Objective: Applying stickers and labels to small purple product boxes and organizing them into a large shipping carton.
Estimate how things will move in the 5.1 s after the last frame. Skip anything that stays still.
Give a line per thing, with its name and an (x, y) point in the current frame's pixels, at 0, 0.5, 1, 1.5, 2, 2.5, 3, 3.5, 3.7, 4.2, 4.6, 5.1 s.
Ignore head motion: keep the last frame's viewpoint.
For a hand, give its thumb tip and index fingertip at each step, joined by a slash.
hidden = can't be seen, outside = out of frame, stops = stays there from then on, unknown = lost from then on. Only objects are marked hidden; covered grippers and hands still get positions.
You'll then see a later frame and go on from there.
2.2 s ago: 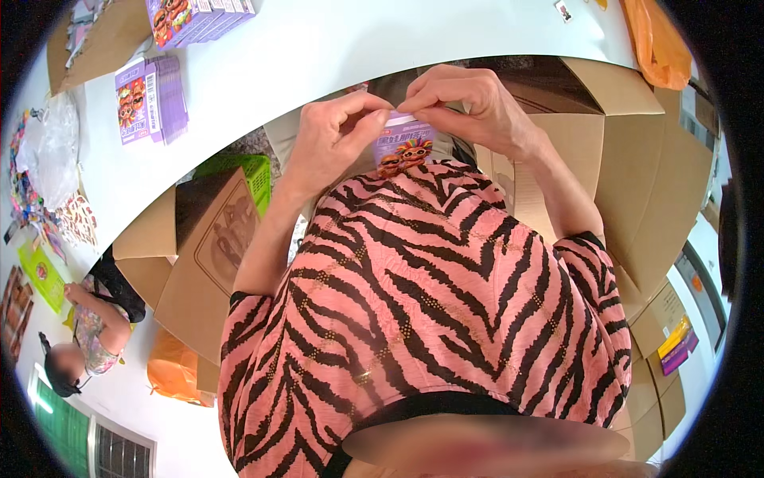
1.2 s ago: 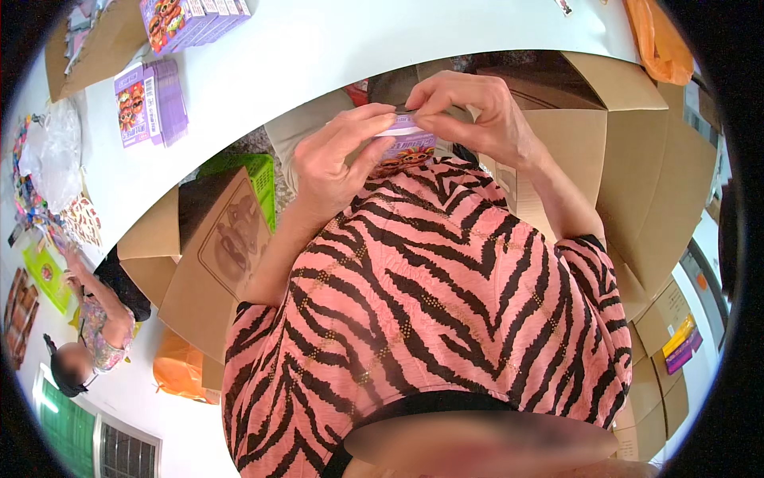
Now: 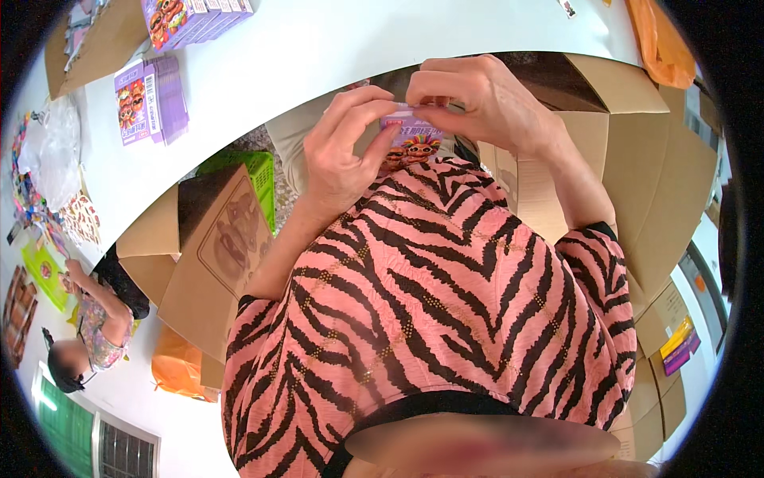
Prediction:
small purple product box: (412, 136) (410, 133) (405, 135) (399, 135) (304, 46) (312, 32) (165, 95) (180, 1) (181, 1) (173, 12) (185, 25) (314, 44)
stack of purple product boxes: (197, 20) (197, 20) (197, 20) (197, 20) (197, 20) (197, 20) (197, 20) (197, 20) (197, 20) (202, 0) (218, 8) (359, 14)
left hand: (393, 127)/(390, 109) (397, 123)/(389, 101) (388, 125)/(379, 110) (389, 131)/(379, 109) (308, 60)/(270, 29) (309, 53)/(295, 35) (164, 112)/(138, 104) (165, 13)/(145, 23) (165, 16)/(153, 34) (144, 18)/(167, 7) (162, 26)/(193, 5) (292, 42)/(295, 25)
right hand: (425, 111)/(420, 101) (430, 107)/(424, 102) (428, 127)/(410, 108) (424, 126)/(404, 102) (336, 43)/(315, 19) (328, 41)/(316, 12) (336, 48)/(317, 23) (338, 45)/(325, 39) (339, 45)/(326, 40) outside outside (377, 18)/outside

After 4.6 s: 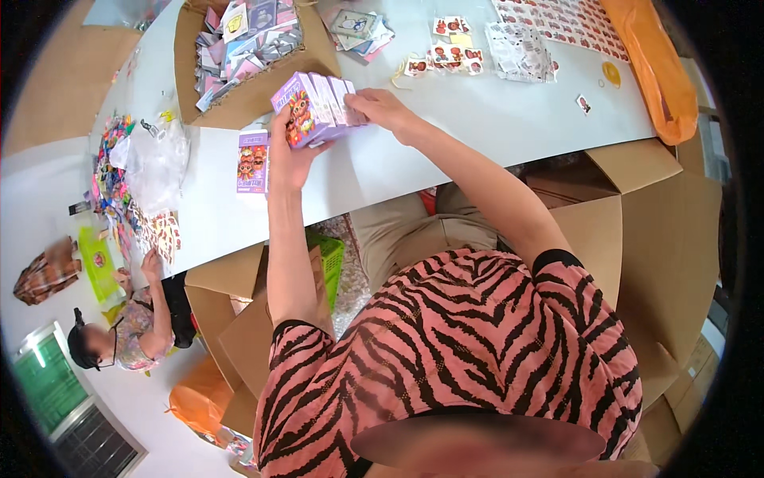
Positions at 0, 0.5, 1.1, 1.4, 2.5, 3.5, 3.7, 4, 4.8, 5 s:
small purple product box: (297, 112) (423, 165) (425, 188) (434, 220) (445, 212) (545, 197) (618, 189) (655, 271) (621, 249) (613, 245)
stack of purple product boxes: (326, 108) (428, 133) (432, 140) (434, 151) (437, 156) (602, 192) (679, 218) (679, 278) (605, 235) (600, 231)
left hand: (283, 109)/(305, 98) (377, 148)/(379, 133) (388, 164)/(372, 124) (416, 181)/(404, 109) (431, 194)/(412, 106) (466, 173)/(465, 40) (601, 190)/(661, 84) (643, 274)/(683, 187) (601, 221)/(621, 212) (601, 222)/(620, 214)
right hand: (343, 98)/(349, 102) (438, 135)/(457, 101) (440, 149)/(459, 98) (434, 161)/(430, 102) (444, 186)/(421, 117) (491, 169)/(502, 94) (616, 190)/(674, 139) (640, 279)/(686, 227) (555, 232)/(557, 204) (541, 230)/(561, 200)

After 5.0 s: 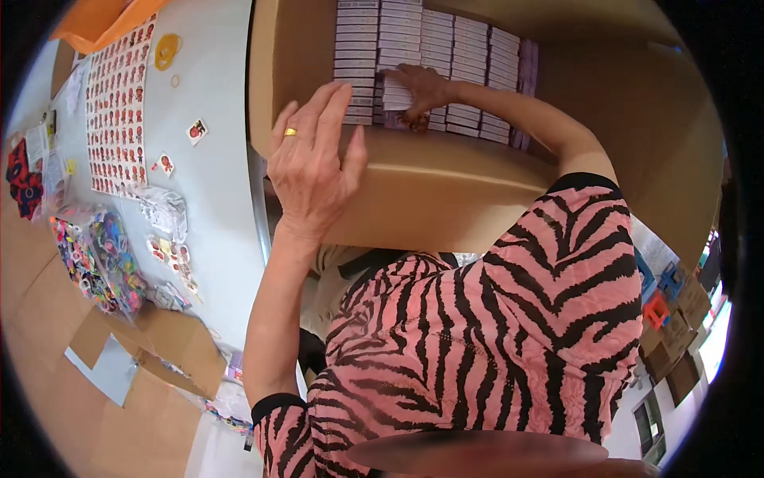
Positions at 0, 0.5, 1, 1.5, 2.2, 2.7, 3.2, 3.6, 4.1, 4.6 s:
small purple product box: (406, 112) (392, 119) (384, 118) hidden hidden hidden hidden hidden hidden hidden
left hand: (353, 129)/(344, 88) (353, 130)/(349, 99) (358, 137)/(355, 116) (360, 132)/(356, 115) (376, 120)/(366, 112) (389, 98)/(377, 104) (252, 292)/(231, 297) (251, 349)/(234, 373) (252, 345)/(234, 366) (244, 355)/(226, 376)
right hand: (408, 119)/(384, 71) (393, 128)/(374, 81) (384, 129)/(375, 87) (401, 124)/(378, 112) (417, 54)/(412, 55) (395, 52)/(391, 50) outside (210, 119)/(193, 121) (248, 298)/(245, 307) (248, 304)/(245, 309)

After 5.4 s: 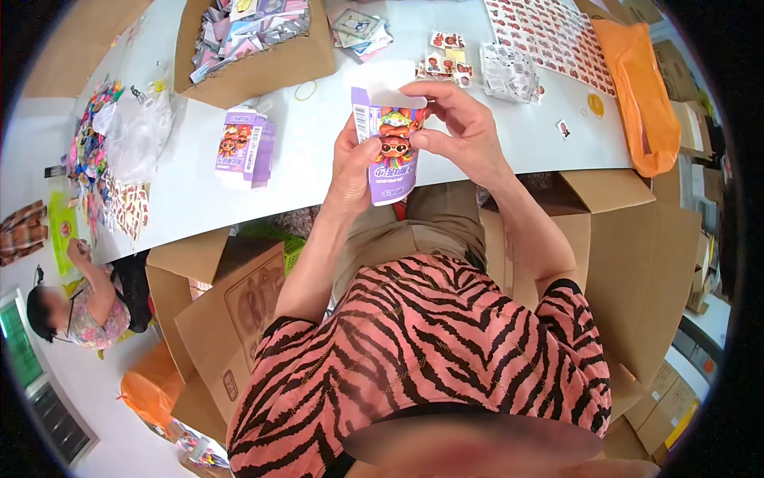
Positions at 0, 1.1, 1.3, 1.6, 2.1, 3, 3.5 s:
small purple product box: (389, 141) (407, 142) (409, 157) (401, 160) (406, 173) (400, 174) (401, 178)
left hand: (377, 140)/(382, 102) (415, 156)/(372, 101) (415, 164)/(389, 121) (412, 165)/(377, 119) (423, 192)/(422, 162) stops
right hand: (411, 140)/(402, 91) (427, 131)/(423, 108) (427, 142)/(424, 126) (420, 152)/(420, 142) (418, 163)/(405, 121) (415, 156)/(393, 141) (419, 154)/(411, 149)

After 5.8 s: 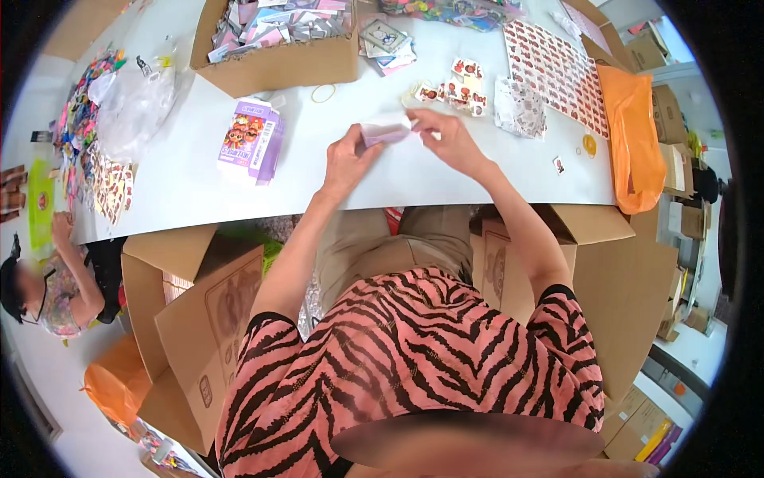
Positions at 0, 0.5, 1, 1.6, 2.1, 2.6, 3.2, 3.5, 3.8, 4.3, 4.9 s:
small purple product box: (384, 134) (392, 132) (392, 131) (384, 129) (369, 137) (385, 127) (383, 134) (385, 133) (388, 132) (399, 117) (399, 117)
silver card packet: (384, 37) (382, 37) (383, 28) (389, 115) (386, 119) (385, 123) (387, 129) (388, 128) (391, 127) hidden hidden
small cartoon sticker: hidden hidden hidden hidden hidden hidden hidden (470, 73) (475, 77) (441, 112) (389, 97)
left hand: (380, 146)/(369, 134) (381, 145)/(373, 133) (384, 145)/(375, 131) (378, 142)/(371, 128) (378, 142)/(368, 130) (379, 142)/(373, 130) (377, 149)/(371, 137) (379, 150)/(373, 138) (381, 151)/(375, 133) (372, 74)/(383, 68) (389, 90)/(385, 88)
right hand: (417, 134)/(410, 124) (385, 52)/(399, 29) (395, 33)/(397, 21) (409, 112)/(390, 105) (389, 133)/(357, 126) (397, 116)/(383, 86) (466, 94)/(463, 76) (462, 90)/(463, 83) (477, 73)/(479, 74) (445, 105)/(444, 108) (484, 80)/(485, 72)

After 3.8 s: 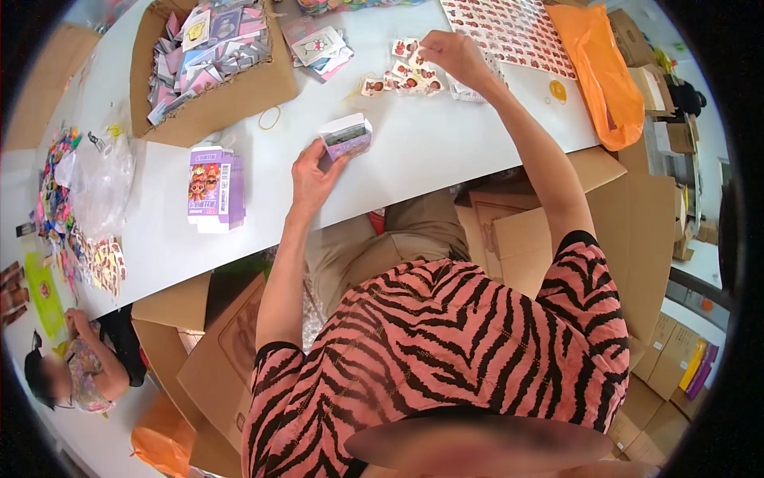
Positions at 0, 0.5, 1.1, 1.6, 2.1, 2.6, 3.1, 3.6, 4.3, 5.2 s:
small purple product box: (346, 137) (343, 127) (343, 127) (343, 127) (343, 127) (335, 116) (348, 137) (372, 152) stops
silver card packet: (345, 134) hidden hidden hidden hidden hidden (346, 123) (364, 144) stops
small cartoon sticker: (419, 56) (383, 110) (329, 109) (371, 138) (345, 140) (346, 109) (374, 141) (376, 147) hidden hidden
left hand: (344, 159)/(333, 143) (302, 94)/(315, 81) (328, 102)/(323, 100) (372, 134)/(359, 135) (327, 132)/(320, 137) (330, 127)/(299, 113) (349, 142)/(324, 124) (360, 158)/(348, 136) (371, 160)/(358, 142) (367, 160)/(354, 147)
right hand: (419, 52)/(422, 53) (386, 102)/(385, 105) (425, 59)/(424, 50) (368, 128)/(368, 128) (350, 140)/(350, 135) (349, 112)/(347, 108) (380, 141)/(378, 136) (394, 138)/(389, 135) (380, 147)/(376, 134) (396, 140)/(387, 123)

